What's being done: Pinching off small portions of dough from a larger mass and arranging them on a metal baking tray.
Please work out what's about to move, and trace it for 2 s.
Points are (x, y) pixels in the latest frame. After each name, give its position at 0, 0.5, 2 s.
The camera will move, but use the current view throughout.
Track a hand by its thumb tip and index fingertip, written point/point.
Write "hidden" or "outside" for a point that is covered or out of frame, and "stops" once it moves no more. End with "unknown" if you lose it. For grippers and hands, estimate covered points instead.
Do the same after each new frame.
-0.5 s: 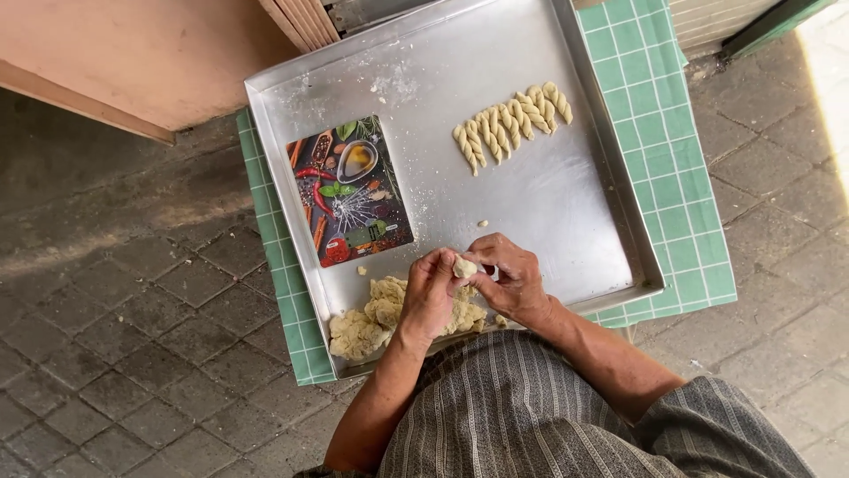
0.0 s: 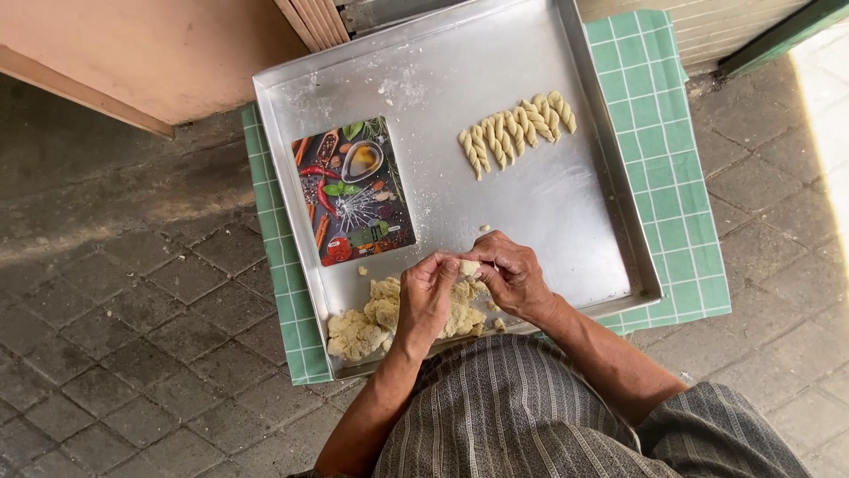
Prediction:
small piece of dough: (468, 268) (467, 248) (473, 258)
left hand: (452, 261)/(467, 273) (456, 247)/(469, 268) (473, 264)/(472, 241)
right hand: (467, 269)/(463, 259) (464, 268)/(472, 243) (483, 252)/(476, 259)

